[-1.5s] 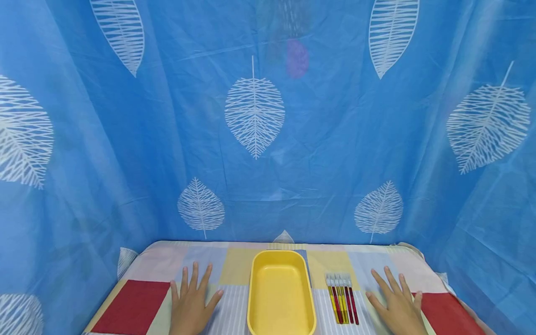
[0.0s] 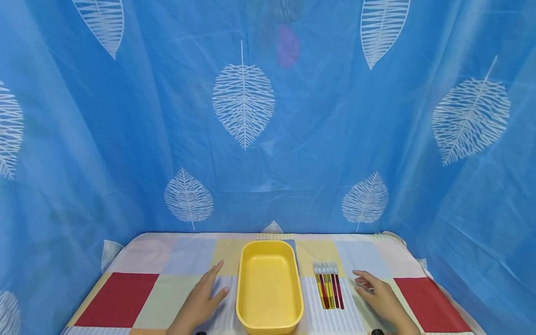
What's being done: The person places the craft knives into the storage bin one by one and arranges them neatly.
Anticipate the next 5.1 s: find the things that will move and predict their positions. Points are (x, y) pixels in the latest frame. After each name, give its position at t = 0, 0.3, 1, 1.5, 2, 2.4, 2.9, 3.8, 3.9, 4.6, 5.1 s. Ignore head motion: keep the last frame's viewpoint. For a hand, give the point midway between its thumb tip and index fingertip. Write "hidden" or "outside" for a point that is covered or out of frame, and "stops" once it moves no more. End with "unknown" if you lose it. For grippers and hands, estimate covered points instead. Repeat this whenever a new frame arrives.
red craft knife with clear cap: (338, 287) (338, 287) (338, 287) (338, 287) (338, 287) (339, 286) (341, 287) (343, 283) (343, 281) (334, 279) (326, 279)
left hand: (227, 275) (231, 272) (238, 263) (244, 263) stops
right hand: (356, 282) (350, 279) (343, 273) (341, 268) (338, 267) (336, 268) (338, 268) (338, 260) (339, 259) (332, 257) (323, 256)

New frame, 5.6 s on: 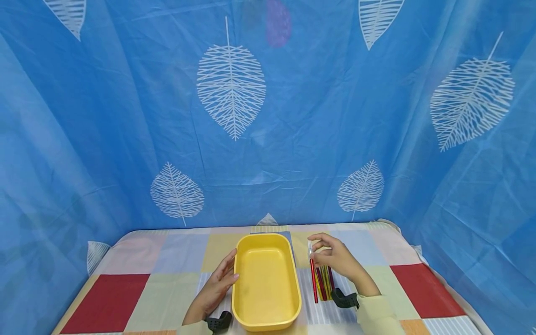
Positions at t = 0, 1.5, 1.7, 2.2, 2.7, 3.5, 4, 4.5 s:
red craft knife with clear cap: (313, 273) (278, 268) (274, 269) (267, 269) (261, 272) (253, 275) (249, 275) (246, 277)
right hand: (311, 249) (277, 245) (273, 246) (266, 248) (261, 250) (253, 254) (248, 255) (245, 258)

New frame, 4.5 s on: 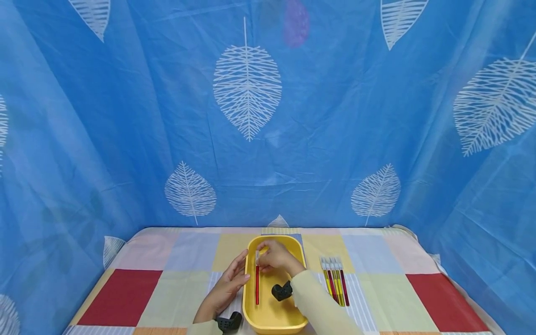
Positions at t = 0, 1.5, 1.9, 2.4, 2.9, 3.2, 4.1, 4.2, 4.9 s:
right hand: (257, 259) (255, 265) (255, 259) (261, 255) (272, 254) (281, 252) (303, 250) (305, 250) (322, 251)

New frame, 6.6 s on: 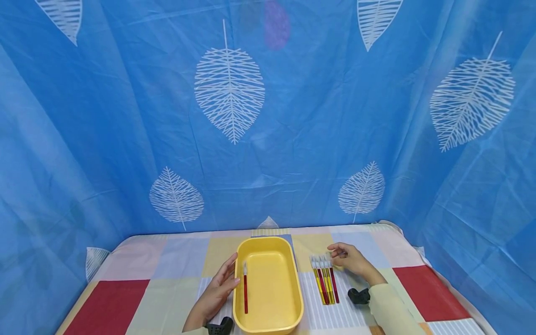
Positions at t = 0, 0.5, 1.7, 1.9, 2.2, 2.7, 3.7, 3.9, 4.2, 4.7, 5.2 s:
red craft knife with clear cap: (333, 279) (333, 279) (333, 277) (334, 276) (335, 275) (335, 273) (319, 278) (316, 278) (310, 277) (301, 277) (292, 276)
right hand: (332, 257) (331, 260) (332, 256) (332, 254) (333, 253) (335, 250) (317, 252) (314, 252) (308, 251) (300, 252) (292, 251)

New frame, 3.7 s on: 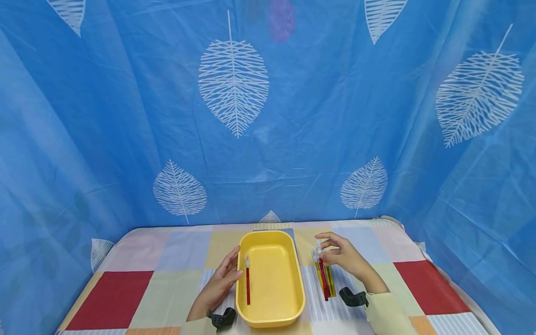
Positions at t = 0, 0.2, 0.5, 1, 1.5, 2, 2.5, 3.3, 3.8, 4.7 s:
red craft knife with clear cap: (322, 272) (320, 272) (314, 271) (305, 270) (297, 269) (287, 269) (278, 270) (267, 272) (260, 273) (256, 275)
right hand: (319, 247) (316, 247) (310, 246) (302, 246) (294, 245) (285, 245) (277, 246) (266, 248) (259, 251) (255, 255)

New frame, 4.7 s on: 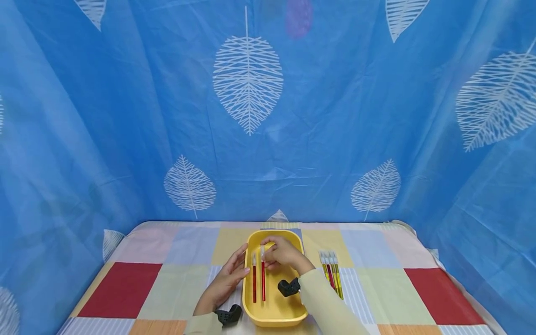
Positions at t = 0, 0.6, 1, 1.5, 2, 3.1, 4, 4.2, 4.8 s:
right hand: (262, 253) (257, 255) (256, 258) (256, 258) (257, 255) (273, 248) (301, 247) (308, 245) (323, 242)

